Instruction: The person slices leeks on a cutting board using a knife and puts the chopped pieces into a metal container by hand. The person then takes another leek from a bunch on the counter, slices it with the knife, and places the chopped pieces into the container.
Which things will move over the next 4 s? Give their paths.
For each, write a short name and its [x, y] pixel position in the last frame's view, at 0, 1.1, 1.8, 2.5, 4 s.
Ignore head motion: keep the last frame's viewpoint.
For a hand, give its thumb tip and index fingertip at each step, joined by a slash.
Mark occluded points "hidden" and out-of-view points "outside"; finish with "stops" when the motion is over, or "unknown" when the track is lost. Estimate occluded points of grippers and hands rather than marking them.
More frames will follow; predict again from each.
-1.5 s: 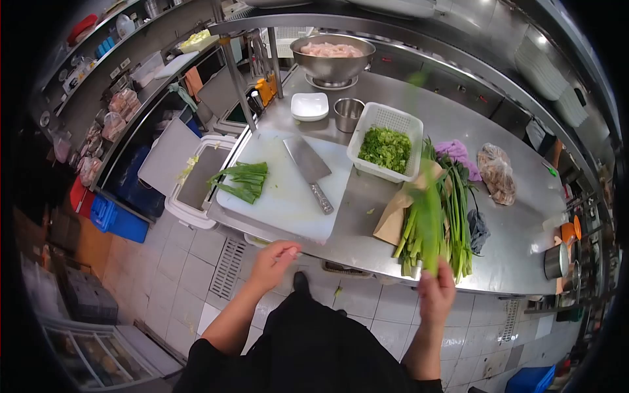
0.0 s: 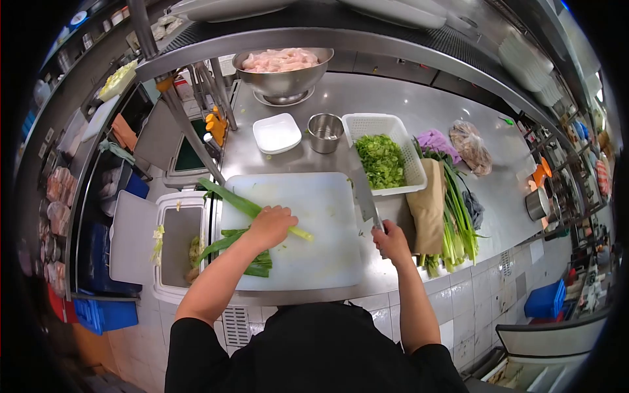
steel cleaver knife: [365, 195] [313, 218] [308, 210] [305, 209] [304, 206]
broad-leaved leek: [255, 211] [273, 208] [272, 207] [263, 206] [270, 201]
left hand: [281, 229]/[290, 226] [306, 227]/[308, 222] [309, 227]/[309, 224] [297, 222]/[297, 219] [287, 214]/[286, 207]
right hand: [372, 228]/[374, 229] [341, 250]/[345, 243] [335, 238]/[340, 231] [328, 237]/[334, 230] [325, 233]/[328, 223]

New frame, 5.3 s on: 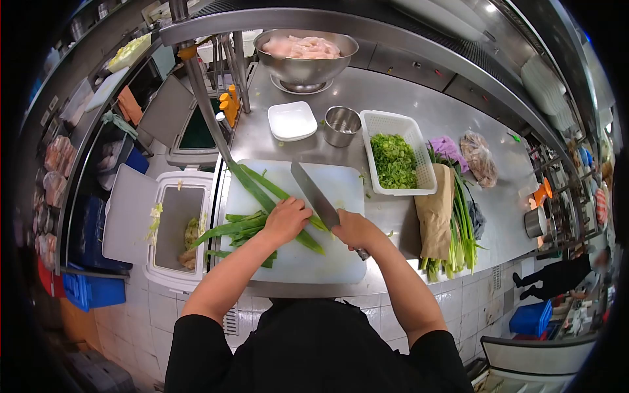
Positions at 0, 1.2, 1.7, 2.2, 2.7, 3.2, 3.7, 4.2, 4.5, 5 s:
steel cleaver knife: [318, 200] [314, 197] [312, 201] [308, 195] [306, 197] [307, 193] [308, 196] [305, 199] [303, 197] [305, 191]
left hand: [306, 220]/[308, 214] [297, 208]/[298, 207] [298, 210]/[300, 209] [298, 211]/[299, 210] [291, 203]/[293, 203] [297, 209]/[299, 208] [298, 211]/[299, 209] [291, 204]/[292, 201] [295, 208]/[297, 206] [292, 206]/[296, 200]
right hand: [337, 223]/[339, 221] [331, 221]/[333, 215] [326, 228]/[330, 221] [319, 224]/[325, 218] [318, 225]/[325, 221] [321, 218]/[325, 215] [320, 222]/[324, 217] [316, 226]/[323, 221] [316, 224]/[321, 220] [315, 219]/[320, 213]

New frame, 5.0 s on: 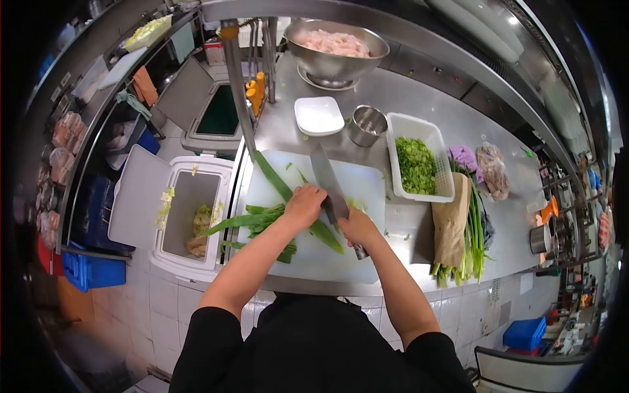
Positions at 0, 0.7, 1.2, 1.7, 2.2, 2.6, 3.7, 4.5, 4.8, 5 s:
steel cleaver knife: [331, 189] [346, 194] [348, 212] [338, 208] [337, 206] [330, 200] [332, 201] [331, 192] [329, 199] [330, 202]
broad-leaved leek: [312, 192] [299, 206] [306, 199] [304, 196] [302, 194] [300, 193] [303, 192] [308, 195] stops
left hand: [316, 202]/[320, 197] [246, 193]/[248, 184] [325, 226]/[329, 220] [324, 226]/[330, 220] [322, 224]/[326, 220] [320, 222]/[323, 221] [317, 217]/[322, 212] [309, 205]/[310, 203] [311, 208]/[312, 206] [314, 209]/[316, 208]
right hand: [340, 217]/[343, 212] [355, 223]/[361, 216] [366, 244]/[370, 243] [349, 243]/[355, 238] [350, 240]/[355, 237] [340, 237]/[345, 234] [342, 233]/[347, 229] [345, 220]/[347, 216] [339, 230]/[345, 227] [337, 234]/[342, 228]

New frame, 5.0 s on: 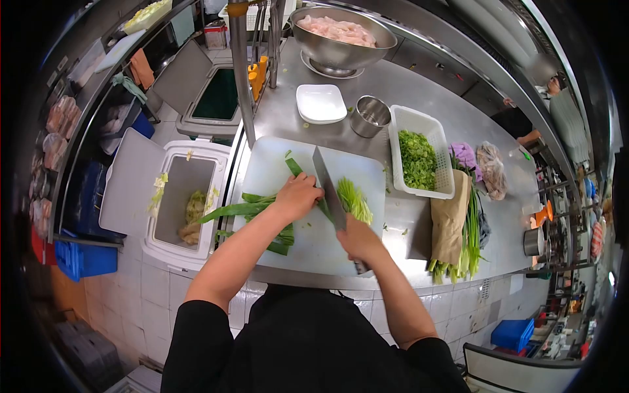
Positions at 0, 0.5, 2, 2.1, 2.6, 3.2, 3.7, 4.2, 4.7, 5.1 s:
steel cleaver knife: [330, 193] [330, 184] [328, 191] [327, 188] [327, 182] [328, 184] [379, 197] [374, 232] [352, 250] [391, 173]
broad-leaved leek: [308, 187] [310, 189] [314, 201] [315, 202] [317, 202] [319, 204] hidden hidden hidden hidden
pile of sliced leek: [354, 200] [354, 200] [354, 200] [354, 200] [354, 200] [354, 200] [355, 209] [361, 212] [347, 192] [397, 110]
left hand: [313, 200]/[315, 198] [316, 204]/[319, 201] [316, 206]/[320, 202] [316, 207]/[319, 204] [310, 199]/[312, 199] [313, 200]/[313, 199] [340, 193]/[333, 180] [369, 215]/[357, 188] [355, 206]/[354, 193] [398, 123]/[396, 113]
right hand: [337, 226]/[342, 220] [343, 212]/[347, 209] [336, 229]/[341, 224] [336, 222]/[341, 215] [338, 212]/[340, 207] [338, 209]/[341, 205] [388, 234]/[392, 230] [381, 266]/[381, 263] [352, 267]/[351, 264] [394, 187]/[395, 187]

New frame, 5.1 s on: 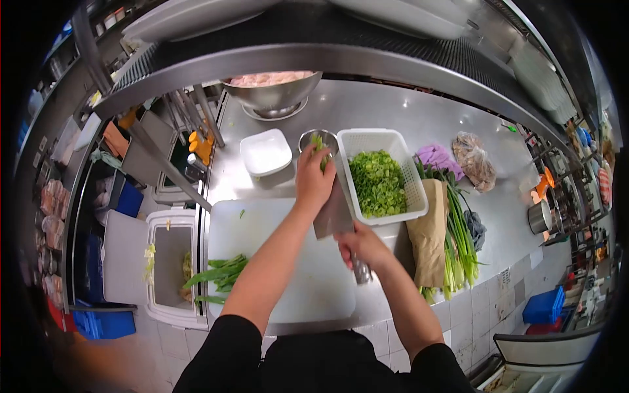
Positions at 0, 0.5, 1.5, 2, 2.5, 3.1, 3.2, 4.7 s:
steel cleaver knife: [335, 216] [364, 231] [309, 252] stops
slender leek: hidden hidden hidden hidden hidden [483, 243] [483, 243] [245, 247]
left hand: [331, 159]/[328, 149] [335, 133]/[334, 135] [348, 210]/[352, 205] [468, 278]/[469, 273] [470, 281]/[473, 273] [477, 281]/[476, 277] [478, 282]/[477, 279] [272, 266]/[275, 256]
right hand: [334, 234]/[339, 233] [374, 265]/[373, 263] [391, 308]/[395, 297] [467, 285]/[472, 278] [475, 279]/[479, 270] [492, 264]/[483, 268] [492, 265]/[483, 267] [299, 272]/[308, 267]

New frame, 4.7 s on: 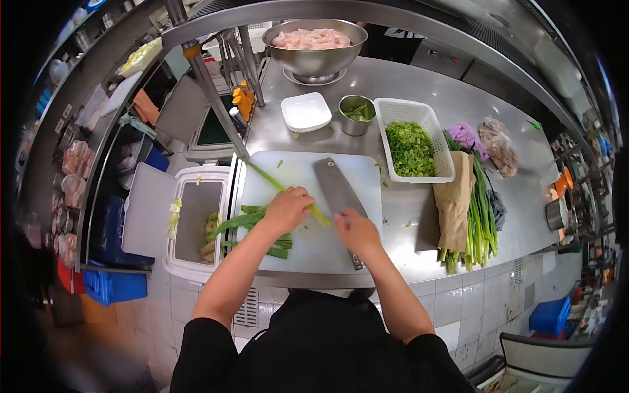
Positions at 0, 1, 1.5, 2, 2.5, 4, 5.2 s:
slender leek: [283, 190] [302, 194] [305, 194] [302, 192] [304, 192] [305, 181] [304, 182]
left hand: [307, 210]/[311, 201] [332, 212]/[335, 209] [334, 214]/[338, 210] [332, 212]/[332, 209] [330, 210]/[330, 207] [326, 201]/[328, 198] [313, 191]/[313, 188]
right hand: [335, 216]/[343, 214] [367, 238]/[373, 232] [363, 231]/[368, 226] [354, 231]/[360, 227] [357, 220]/[361, 217] [350, 222]/[355, 217] [345, 216]/[349, 214]

